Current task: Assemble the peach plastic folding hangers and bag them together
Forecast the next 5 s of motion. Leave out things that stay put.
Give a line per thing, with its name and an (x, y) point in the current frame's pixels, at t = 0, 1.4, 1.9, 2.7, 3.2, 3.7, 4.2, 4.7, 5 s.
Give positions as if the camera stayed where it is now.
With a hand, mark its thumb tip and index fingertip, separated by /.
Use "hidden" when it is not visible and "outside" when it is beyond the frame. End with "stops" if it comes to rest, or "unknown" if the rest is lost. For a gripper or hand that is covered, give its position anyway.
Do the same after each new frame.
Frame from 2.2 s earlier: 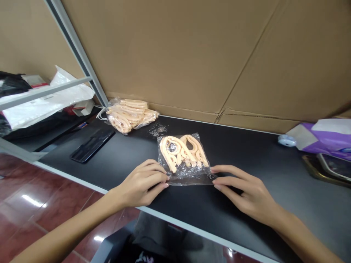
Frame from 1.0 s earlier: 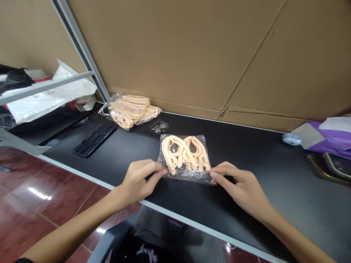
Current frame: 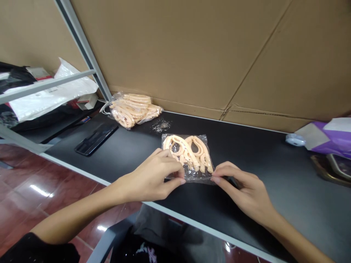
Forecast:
clear plastic bag of peach folding hangers: (186, 158) (186, 164) (185, 164) (184, 165) (183, 165) (184, 164) (184, 166) (183, 160) (184, 159)
left hand: (182, 180)/(181, 183) (177, 203)/(178, 202) (175, 205)/(178, 198) (172, 205)/(178, 193) (169, 205)/(176, 189) (171, 203)/(176, 197) (168, 201)/(170, 205) (171, 173)/(168, 176) (168, 171)/(168, 174)
right hand: (215, 178)/(213, 180) (206, 201)/(204, 199) (188, 203)/(180, 204) (183, 204)/(179, 205) (177, 198)/(176, 204) (182, 206)/(175, 204) (217, 205)/(210, 207) (208, 172)/(208, 177) (206, 170)/(204, 175)

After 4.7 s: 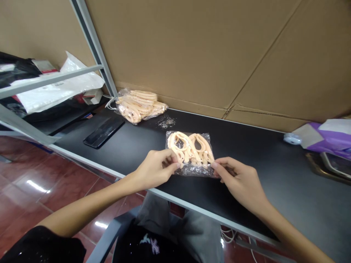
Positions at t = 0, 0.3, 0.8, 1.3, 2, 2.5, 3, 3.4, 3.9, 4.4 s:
clear plastic bag of peach folding hangers: (190, 153) (190, 153) (190, 153) (191, 149) (203, 144) (203, 144) (203, 143) (210, 141) (260, 137) (264, 136)
left hand: (179, 165)/(176, 167) (176, 164)/(175, 166) (169, 160)/(162, 154) (179, 185)/(188, 171) (176, 157)/(179, 142) stops
right hand: (214, 164)/(213, 169) (212, 163)/(209, 168) (210, 162)/(216, 165) (202, 176)/(195, 162) (233, 169)/(234, 156) (232, 170)/(233, 157) (194, 155)/(192, 139) (194, 148)/(192, 136) (245, 140)/(239, 131) (250, 139)/(244, 129)

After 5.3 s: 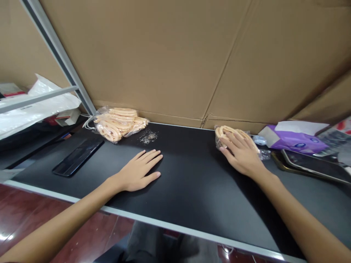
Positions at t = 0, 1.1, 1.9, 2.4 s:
left hand: (159, 174)/(162, 157) (115, 132)/(110, 121) (95, 151)/(81, 140) unknown
right hand: (219, 149)/(216, 139) (194, 169)/(190, 157) stops

